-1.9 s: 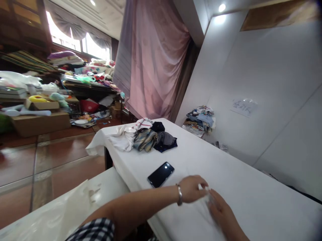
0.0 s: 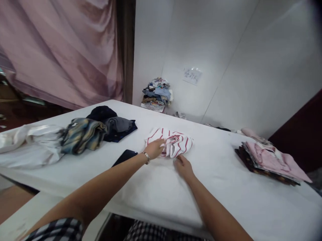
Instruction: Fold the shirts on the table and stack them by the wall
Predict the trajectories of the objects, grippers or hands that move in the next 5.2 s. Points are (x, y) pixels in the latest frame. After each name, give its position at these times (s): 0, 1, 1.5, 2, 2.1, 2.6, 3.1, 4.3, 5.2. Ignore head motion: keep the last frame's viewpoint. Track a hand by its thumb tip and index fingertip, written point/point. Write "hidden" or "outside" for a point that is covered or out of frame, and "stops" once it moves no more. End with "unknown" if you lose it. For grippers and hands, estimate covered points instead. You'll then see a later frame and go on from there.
white shirt with red stripes: (170, 142) (187, 145) (185, 147) (184, 137) (193, 138) (206, 153) (204, 153) (192, 147) (189, 153)
right hand: (176, 161)/(175, 154) (201, 149)/(193, 145) (203, 148)/(192, 144) (208, 147)/(204, 144) (208, 147)/(204, 142) (219, 151)/(212, 146) (217, 153)/(212, 148) (209, 152)/(209, 151) (206, 155)/(206, 153)

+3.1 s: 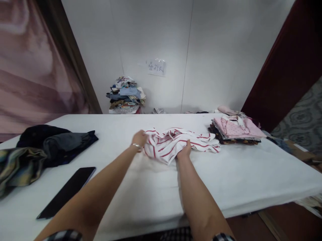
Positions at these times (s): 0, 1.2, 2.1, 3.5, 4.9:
white shirt with red stripes: (177, 143) (164, 141) (156, 149) (167, 131) (153, 142)
left hand: (144, 135)/(145, 136) (156, 118)/(156, 121) (143, 168)/(147, 169) (143, 98)/(140, 96) (179, 155)/(181, 153)
right hand: (188, 139)/(183, 135) (180, 141)/(180, 140) (176, 145)/(176, 143) (203, 109)/(203, 103) (179, 178)/(179, 158)

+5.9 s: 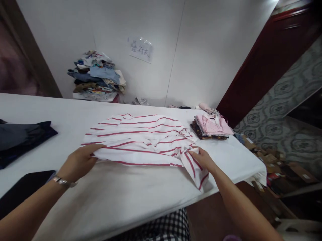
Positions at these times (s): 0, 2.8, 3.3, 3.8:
white shirt with red stripes: (146, 139) (133, 141) (140, 150) (137, 154)
right hand: (190, 151)/(190, 149) (186, 150)/(190, 142) (204, 145)/(205, 148) (189, 154)/(188, 146)

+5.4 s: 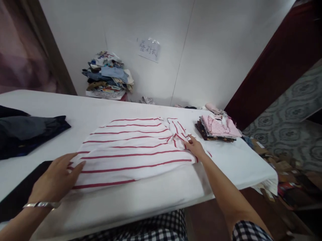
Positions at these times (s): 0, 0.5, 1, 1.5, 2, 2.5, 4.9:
white shirt with red stripes: (138, 149) (135, 149) (139, 149) (146, 146) (147, 141) (155, 143) (137, 151)
right hand: (185, 142)/(187, 136) (201, 148)/(199, 148) (186, 159)/(181, 160) (180, 161)/(174, 154) (180, 161)/(174, 153) (180, 161)/(175, 150) (190, 162)/(190, 153)

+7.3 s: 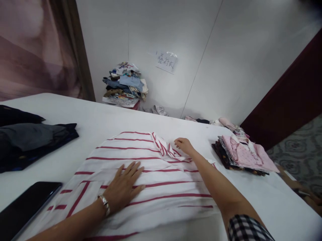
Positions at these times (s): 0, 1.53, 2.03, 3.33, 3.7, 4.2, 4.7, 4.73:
white shirt with red stripes: (146, 179) (149, 179) (152, 177) (150, 174) (153, 172) (146, 185) (148, 187) (148, 187)
left hand: (144, 185)/(144, 169) (146, 187)/(145, 169) (144, 178)/(143, 164) (130, 134)/(129, 133) (129, 134)/(128, 132) (110, 163)/(111, 164) (106, 161)/(109, 159) (105, 160)/(108, 158)

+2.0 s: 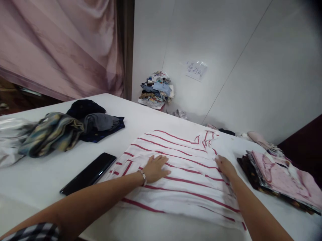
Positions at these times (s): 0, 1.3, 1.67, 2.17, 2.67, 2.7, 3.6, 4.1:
white shirt with red stripes: (174, 173) (171, 170) (175, 168) (171, 176) (172, 178) (173, 178) (168, 175) (168, 176)
left hand: (170, 170)/(169, 158) (159, 131)/(158, 131) (158, 131)/(157, 129) (146, 150)/(146, 151) (145, 148)/(146, 147) (145, 147)/(146, 146) (137, 170)/(141, 169) (136, 173)/(140, 173)

